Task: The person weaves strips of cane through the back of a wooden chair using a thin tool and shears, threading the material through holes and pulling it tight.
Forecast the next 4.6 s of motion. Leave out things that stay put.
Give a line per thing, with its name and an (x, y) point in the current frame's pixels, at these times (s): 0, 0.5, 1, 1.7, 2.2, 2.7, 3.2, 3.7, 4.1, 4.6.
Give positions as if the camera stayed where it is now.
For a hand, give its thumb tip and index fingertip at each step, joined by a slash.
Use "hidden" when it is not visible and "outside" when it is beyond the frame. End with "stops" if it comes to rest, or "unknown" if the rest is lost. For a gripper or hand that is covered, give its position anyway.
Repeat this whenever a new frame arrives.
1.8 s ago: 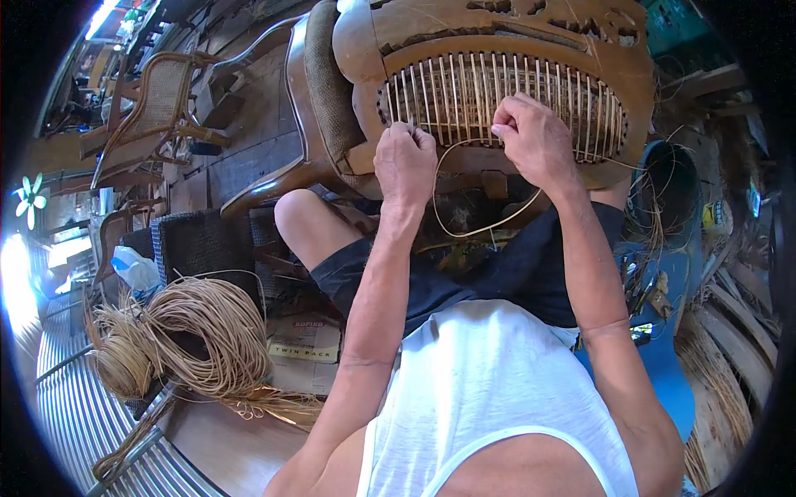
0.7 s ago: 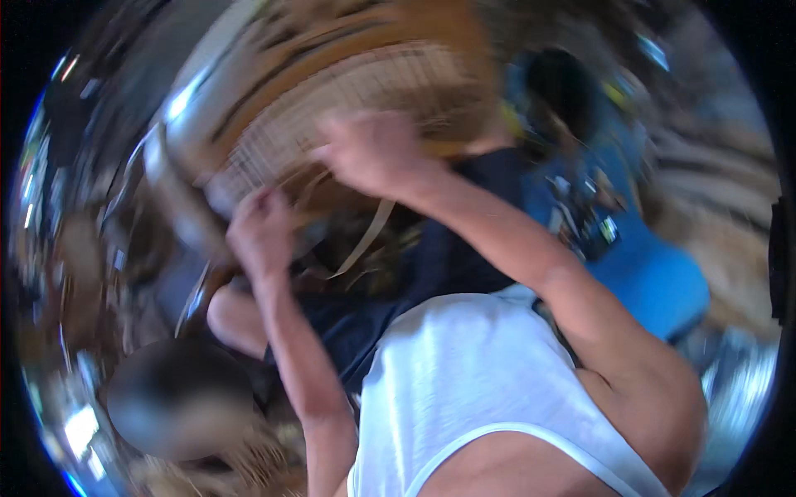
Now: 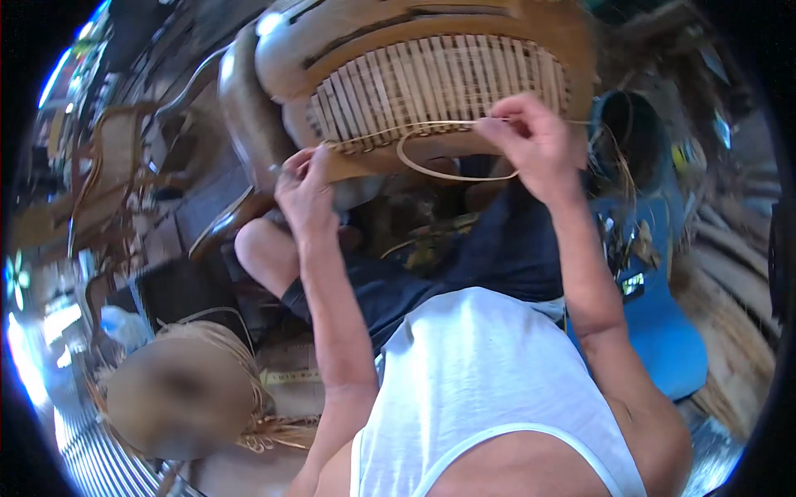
long thin cane strip: (405, 155) (427, 136) (408, 146) (415, 134) (381, 135) (314, 158) (371, 135) (324, 160) (321, 162) (348, 148)
thin metal tool: hidden (278, 185) (270, 191) (271, 187) (263, 189) (291, 170) (325, 151) (320, 156) (317, 160) (312, 165)
left hand: (313, 149)/(311, 153) (300, 160)/(296, 170) (291, 166)/(289, 174) (295, 167)/(293, 175) (284, 172)/(281, 179) (209, 202)/(198, 203) (328, 158)/(320, 157) (266, 190)/(263, 189) (281, 195)/(270, 188) (329, 163)/(315, 159)
right hand: (476, 125)/(489, 119) (504, 128)/(505, 125) (486, 118)/(477, 122) (464, 121)/(459, 105) (499, 95)/(496, 83) (425, 134)/(433, 124) (436, 127)/(437, 122) (432, 131)/(431, 125) (448, 127)/(443, 97) (399, 148)/(394, 127)

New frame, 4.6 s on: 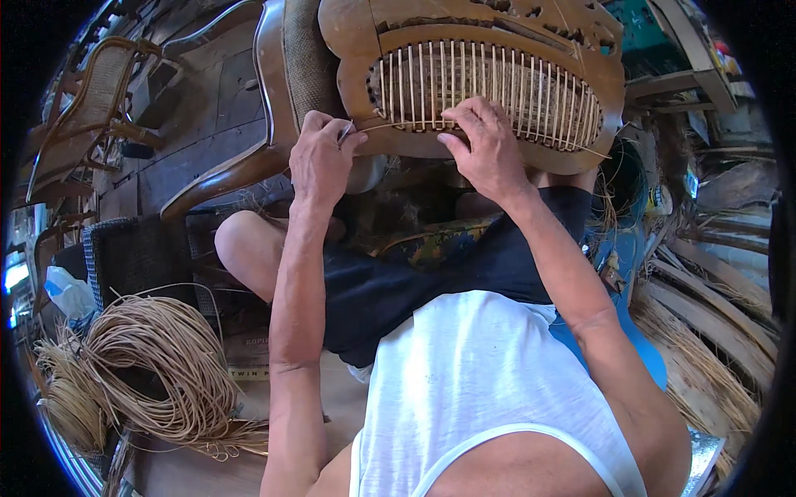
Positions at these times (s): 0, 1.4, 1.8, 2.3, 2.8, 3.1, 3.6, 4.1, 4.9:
long thin cane strip: (392, 124) (315, 127) (457, 65) (479, 184) (441, 102) (410, 166) (387, 161) stops
left hand: (364, 134)/(348, 127) (93, 210)/(89, 218) (276, 42)/outside (314, 126)/(292, 126) (397, 93)/(382, 92) (396, 88)/(385, 91) (390, 91)/(379, 94) (389, 90)/(377, 94) (380, 78)/(367, 80)
right hand: (444, 138)/(448, 117) (541, 131)/(542, 121) (572, 96)/(574, 28) (546, 170)/(541, 171) (482, 122)/(485, 129) (462, 118)/(468, 117) (455, 123)/(460, 122) (456, 124)/(461, 124) (447, 120)/(453, 120)

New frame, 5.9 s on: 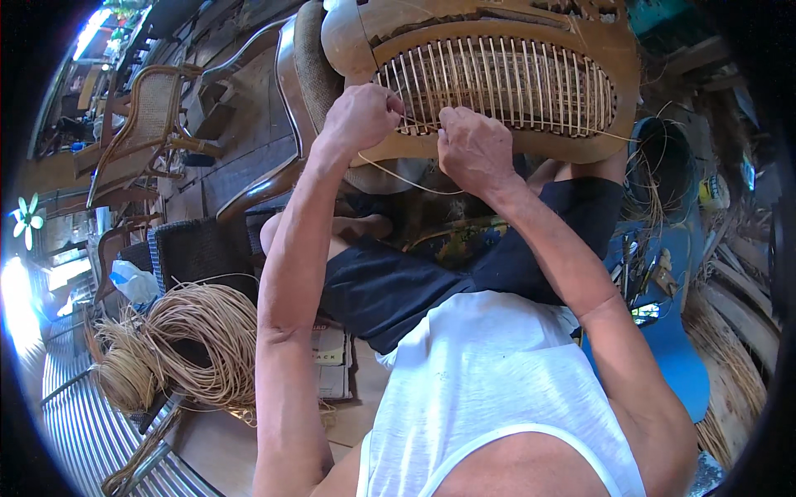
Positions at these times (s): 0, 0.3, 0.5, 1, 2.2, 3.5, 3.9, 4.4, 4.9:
long thin cane strip: (404, 181) (401, 174) (389, 167) (395, 164) (396, 162) (396, 167) (390, 166) (414, 189) (416, 186)
left hand: (394, 113)/(395, 110) (392, 113)/(387, 109) (376, 90)/(369, 90) (391, 105)/(383, 100) (399, 98)/(385, 97) (394, 97)/(384, 98) (389, 101)/(381, 102) (397, 110)/(386, 117) (398, 112)/(395, 115)
right hand: (452, 129)/(448, 127) (449, 128)/(447, 124) (442, 125)/(449, 123) (444, 120)/(453, 116) (444, 119)/(454, 117) (448, 123)/(456, 120) (444, 124)/(451, 119) (447, 136)/(452, 134) (453, 141)/(460, 138)

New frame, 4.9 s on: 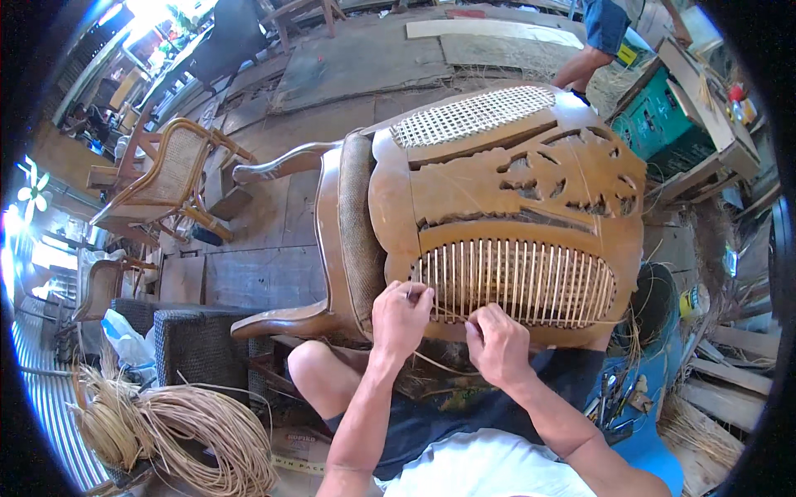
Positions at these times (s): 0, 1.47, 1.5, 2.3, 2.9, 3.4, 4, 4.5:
long thin cane strip: (435, 363) (436, 367) (435, 367) (439, 367) (428, 359) (428, 352) (422, 350) (420, 348)
thin metal tool: (412, 298) (406, 324) (405, 324) (407, 317) hidden hidden hidden hidden
left hand: (428, 291)/(423, 290) (434, 314)/(430, 310) (434, 313)/(430, 310) (434, 307)/(429, 305) (431, 290)/(424, 295) (384, 280)/(386, 285) (429, 281)/(425, 277) (421, 300)/(425, 292)
right hand: (472, 326)/(479, 326) (474, 343)/(480, 337) (475, 343)/(480, 337) (472, 341)/(481, 335) (471, 324)/(480, 325) (465, 317)/(475, 317) (465, 315)/(474, 312) (461, 311)/(468, 309)

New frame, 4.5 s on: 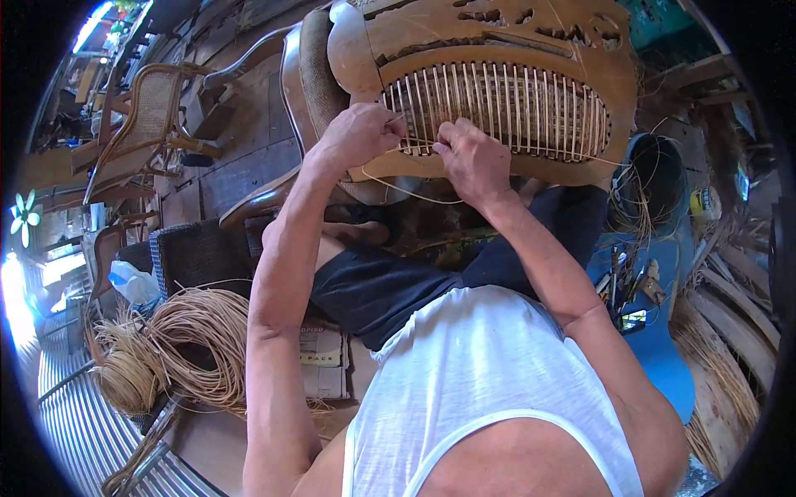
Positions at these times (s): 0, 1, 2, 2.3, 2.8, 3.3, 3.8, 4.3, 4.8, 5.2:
left hand: (394, 138)/(399, 132) (395, 124)/(381, 123) (389, 124)/(385, 124) (391, 124)/(385, 125) (393, 123)/(385, 129) (395, 122)/(381, 120) (394, 125)/(384, 123) (393, 123)/(379, 114) stops

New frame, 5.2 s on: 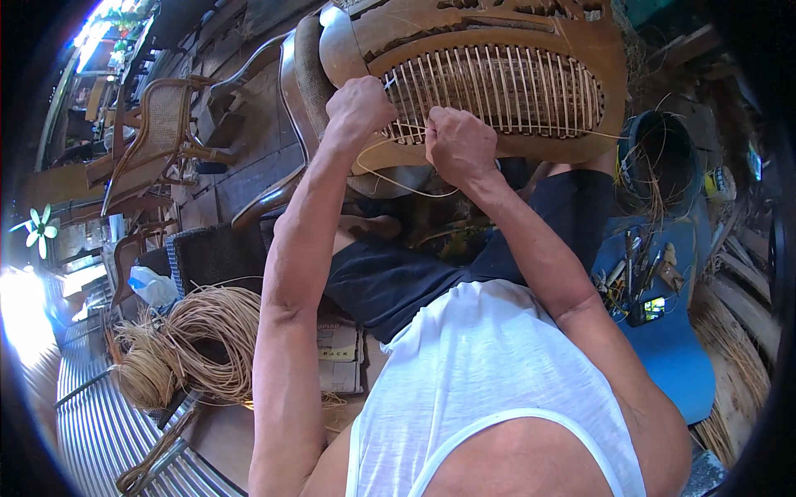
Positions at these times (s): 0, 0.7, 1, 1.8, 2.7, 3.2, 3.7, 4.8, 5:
thin metal tool: (387, 84) (364, 94) (354, 99) hidden hidden hidden (384, 87) (371, 98) (372, 112)
left hand: (387, 112)/(374, 105) (389, 126)/(390, 119) (381, 107)/(375, 111) (382, 113)/(378, 116) (385, 113)/(379, 119) (378, 110)/(370, 112) (385, 112)/(370, 107) (378, 121)/(377, 114) (383, 122)/(379, 115)
right hand: (433, 127)/(438, 126) (434, 130)/(435, 133) (425, 130)/(430, 128) (425, 131)/(432, 130) (430, 131)/(431, 134) (424, 121)/(431, 120) (433, 117)/(436, 115) (416, 118)/(422, 115) (416, 119)/(424, 112)

